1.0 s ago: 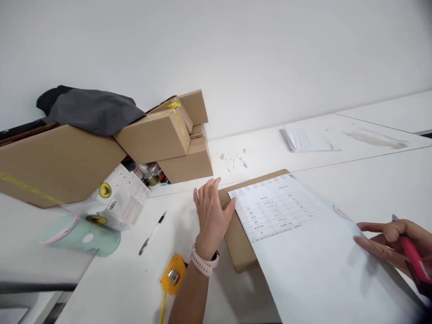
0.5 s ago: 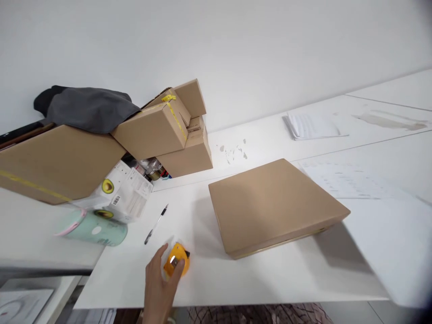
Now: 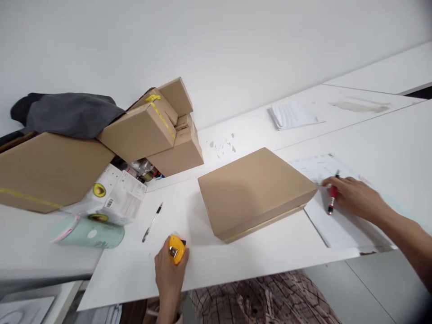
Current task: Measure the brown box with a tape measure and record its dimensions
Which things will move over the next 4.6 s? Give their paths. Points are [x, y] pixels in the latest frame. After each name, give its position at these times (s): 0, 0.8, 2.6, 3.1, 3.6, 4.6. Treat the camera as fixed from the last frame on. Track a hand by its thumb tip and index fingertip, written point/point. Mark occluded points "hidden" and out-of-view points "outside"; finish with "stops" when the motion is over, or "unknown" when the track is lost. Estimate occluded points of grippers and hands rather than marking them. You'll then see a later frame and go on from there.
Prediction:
yellow tape measure: [177, 249] outside [170, 214] [290, 294] [283, 275] [199, 292]
red and black pen: [333, 193] [320, 202] stops
left hand: [188, 248]/[179, 239] outside/[240, 263] [174, 203]/[181, 197] unknown
right hand: [334, 191]/[324, 187] [262, 291]/[278, 299] unknown

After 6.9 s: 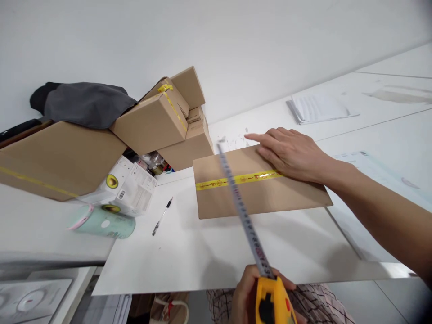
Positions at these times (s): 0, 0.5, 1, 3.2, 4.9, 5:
brown cardboard box with yellow tape: [260, 183] [255, 185] [223, 200] stops
yellow tape measure: [273, 302] [286, 315] [279, 320] [188, 243] stops
white sheet with printed table: [381, 212] [381, 212] [381, 212] [281, 199] [319, 222] [320, 231]
red and black pen: [383, 235] [383, 235] [383, 235] [379, 160] [289, 152] [281, 154]
left hand: [271, 289]/[278, 277] outside/[275, 277] outside/[275, 279] [253, 196]/[252, 198] [324, 281]/[296, 195] [328, 273]/[299, 191]
right hand: [259, 149]/[246, 141] [269, 190]/[268, 176] unknown

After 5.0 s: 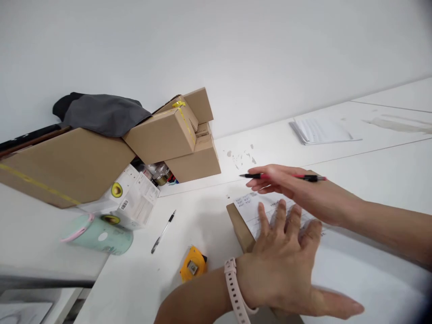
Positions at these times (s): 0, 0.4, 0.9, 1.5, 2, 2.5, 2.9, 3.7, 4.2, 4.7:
white sheet with printed table: [344, 261] [323, 241] stops
red and black pen: [307, 176] [278, 182] [287, 173] [282, 177] [281, 178] [282, 176] stops
left hand: [369, 317]/[321, 214] [310, 261]/[281, 217] [313, 263]/[282, 217] [313, 259]/[283, 216] [314, 260]/[282, 216] [311, 256]/[282, 217] [309, 254]/[282, 216] [309, 256]/[283, 220] stops

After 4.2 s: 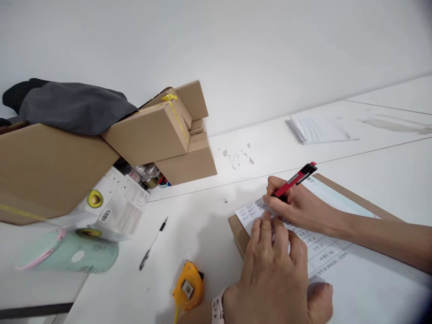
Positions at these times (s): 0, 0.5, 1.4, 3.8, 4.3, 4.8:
red and black pen: [292, 182] [291, 182] [292, 181] hidden [411, 272] [416, 276]
left hand: [331, 286]/[294, 237] [332, 288]/[295, 237] [330, 287]/[297, 246] [236, 229]/[252, 222] [245, 210]/[264, 208] [256, 198]/[278, 195]

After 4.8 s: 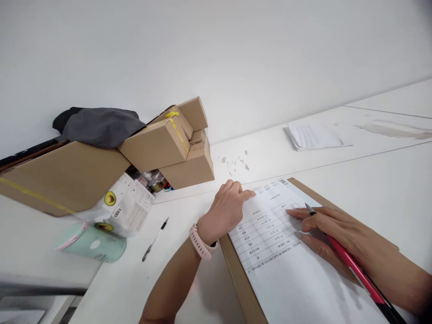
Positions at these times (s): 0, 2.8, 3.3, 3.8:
yellow tape measure: hidden [183, 276] outside [208, 311]
red and black pen: [351, 263] hidden hidden [388, 290]
left hand: [233, 198]/[254, 196] [192, 282]/[175, 262] outside/[230, 305] outside/[200, 265]

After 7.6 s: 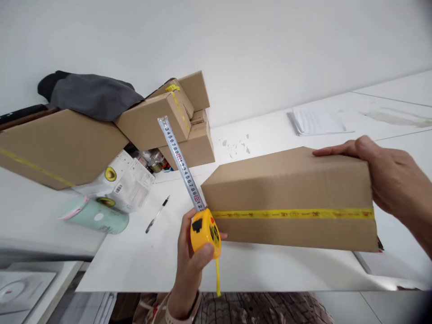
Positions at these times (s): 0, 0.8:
brown cardboard box with yellow tape: [294, 200] [265, 175]
yellow tape measure: [205, 234] [275, 249]
left hand: [212, 240]/[201, 211] [300, 278]/[276, 231]
right hand: [350, 142]/[316, 156] [274, 132]/[281, 147]

